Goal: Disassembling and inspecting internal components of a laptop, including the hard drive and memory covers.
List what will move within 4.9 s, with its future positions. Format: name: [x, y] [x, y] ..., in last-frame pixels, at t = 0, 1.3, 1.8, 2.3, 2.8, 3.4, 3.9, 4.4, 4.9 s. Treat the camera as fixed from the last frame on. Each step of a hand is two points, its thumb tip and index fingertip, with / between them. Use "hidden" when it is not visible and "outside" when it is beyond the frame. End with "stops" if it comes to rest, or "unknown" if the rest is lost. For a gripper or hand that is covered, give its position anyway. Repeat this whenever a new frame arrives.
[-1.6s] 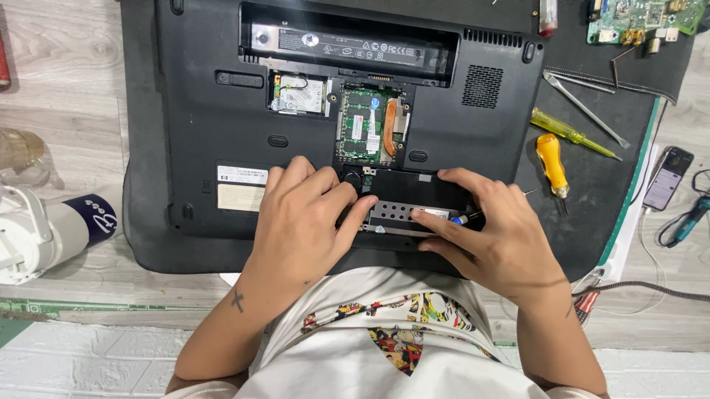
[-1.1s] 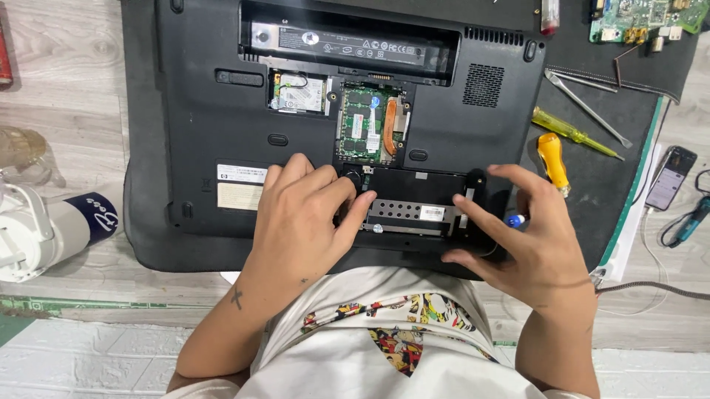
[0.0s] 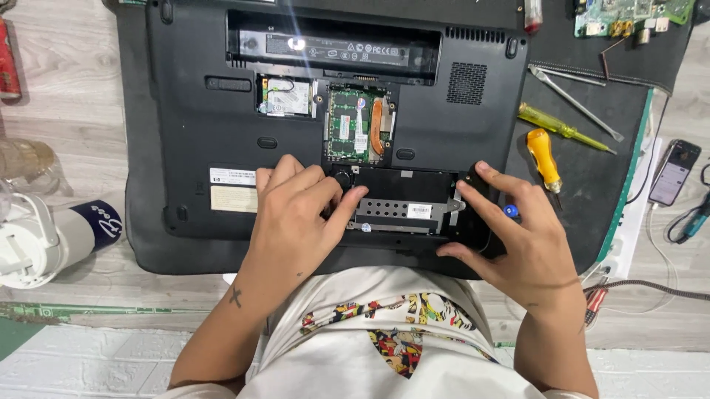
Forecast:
black precision screwdriver with blue cap: [509, 206] [651, 53] [501, 92] [464, 111] [412, 145] [448, 124] [511, 118] [515, 126] [557, 125]
right hand: [444, 249]/[463, 183] [639, 34]/outside [492, 85]/[537, 55] [458, 105]/[492, 76] [410, 148]/[432, 123] [461, 109]/[499, 76] [564, 112]/[587, 56] [576, 124]/[601, 79] [611, 107]/[669, 100]

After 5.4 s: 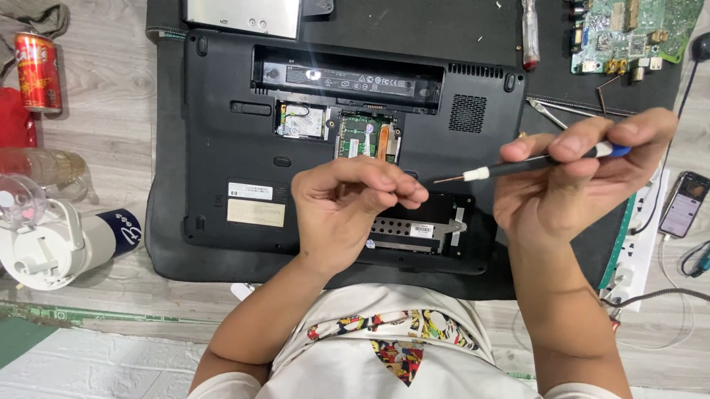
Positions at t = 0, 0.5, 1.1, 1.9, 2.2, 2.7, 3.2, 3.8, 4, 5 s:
black precision screwdriver with blue cap: [528, 165] [498, 192] [482, 198] [461, 189] [420, 196] [402, 194] [396, 196] hidden hidden [366, 184]
left hand: [393, 199]/[386, 189] [401, 213]/[395, 202] [399, 204]/[393, 194] [366, 210]/[356, 174] [351, 197]/[355, 183] [349, 181]/[354, 172] [356, 199]/[363, 189] [362, 199]/[359, 186] [353, 191]/[348, 177] [356, 194]/[347, 178]
right hand: [586, 171]/[621, 139] [548, 205]/[590, 170] [532, 208]/[580, 190] [515, 202]/[546, 174] [417, 198]/[428, 189] [395, 198]/[397, 190] [391, 200]/[389, 192] [373, 202]/[368, 188] [378, 189]/[354, 175] [363, 188]/[358, 170]

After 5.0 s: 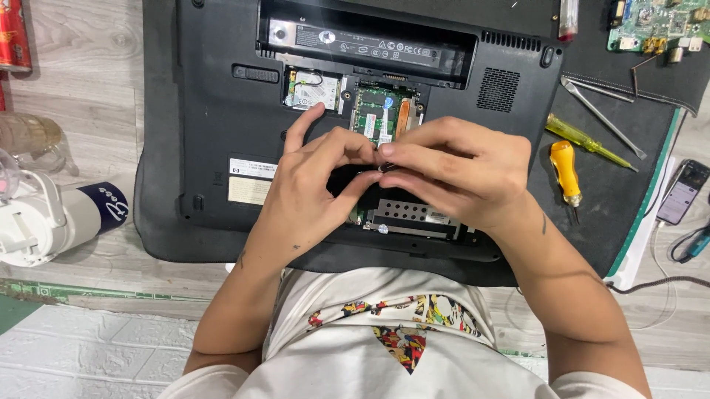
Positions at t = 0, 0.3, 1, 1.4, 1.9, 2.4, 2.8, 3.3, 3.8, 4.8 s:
black precision screwdriver with blue cap: [390, 167] [388, 167] hidden hidden hidden hidden hidden hidden hidden [391, 200]
left hand: [374, 177]/[368, 160] [366, 176]/[371, 159] [372, 177]/[378, 158] [369, 176]/[378, 148] [372, 175]/[383, 152] [371, 177]/[377, 158] [374, 179]/[379, 163] [377, 182]/[379, 167] [376, 184]/[380, 168] [361, 178]/[387, 153]
right hand: [385, 172]/[385, 152] [399, 168]/[385, 153] [393, 177]/[384, 172] [407, 181]/[383, 172] [396, 179]/[389, 186] [396, 185]/[382, 188] [390, 188]/[378, 190] [396, 193]/[382, 199] [394, 187]/[384, 196] [389, 187]/[394, 193]

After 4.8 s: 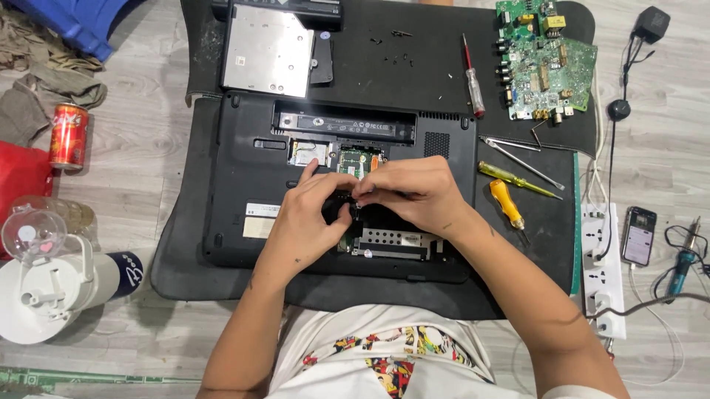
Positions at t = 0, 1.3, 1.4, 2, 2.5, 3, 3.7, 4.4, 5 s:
black precision screwdriver with blue cap: [362, 203] hidden hidden hidden [353, 187] [355, 186] hidden hidden hidden
left hand: [344, 208]/[358, 184] [370, 49]/[375, 42] [369, 51]/[377, 42] [340, 54]/[337, 49] [307, 209]/[316, 197] [325, 216]/[329, 213] [358, 227]/[361, 228] [332, 214]/[335, 219] [369, 238]/[374, 242]
right hand: [359, 195]/[362, 195] [370, 192]/[350, 182] [367, 194]/[349, 186] [355, 196]/[344, 179] [356, 188]/[351, 177] [356, 180]/[343, 178] [349, 191]/[342, 181] [353, 196]/[347, 193] [349, 194]/[338, 184]

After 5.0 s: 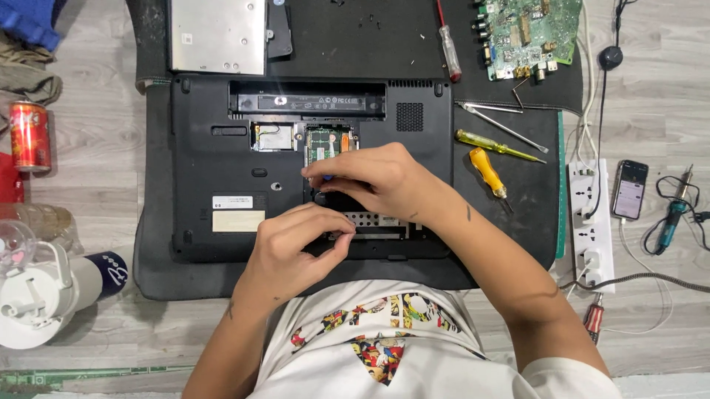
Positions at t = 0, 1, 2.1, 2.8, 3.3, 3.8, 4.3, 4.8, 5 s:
black precision screwdriver with blue cap: hidden hidden hidden [364, 153] [481, 175] [468, 191] [455, 196] [449, 196] [445, 200]
left hand: [348, 228]/[353, 233] [349, 240]/[355, 241] [326, 216]/[333, 220] [357, 231]/[360, 231] [422, 212]/[426, 204] [418, 208]/[418, 211] stops
right hand: [324, 182]/[309, 174] [322, 182]/[307, 171] [325, 176]/[305, 172] [359, 159]/[353, 146] [475, 181]/[507, 159] [457, 191]/[475, 175] [450, 194]/[463, 178] [446, 195]/[457, 182] [446, 195]/[455, 183]

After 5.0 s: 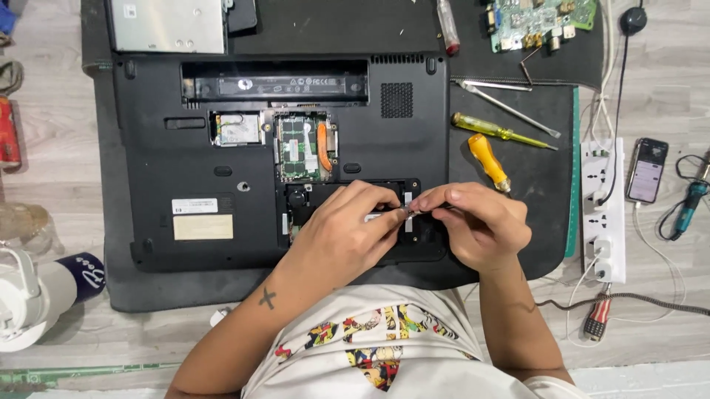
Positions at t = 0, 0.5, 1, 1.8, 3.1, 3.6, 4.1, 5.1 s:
black precision screwdriver with blue cap: [430, 209] [419, 211] [416, 212] [411, 215] [417, 210] [406, 213] [412, 211] [315, 236]
right hand: [432, 202]/[442, 190] [429, 209]/[418, 203] [417, 211]/[407, 209] [419, 209]/[421, 213] [424, 212]/[429, 197] [418, 218]/[416, 207] [423, 211]/[425, 201] [324, 239]/[321, 224]

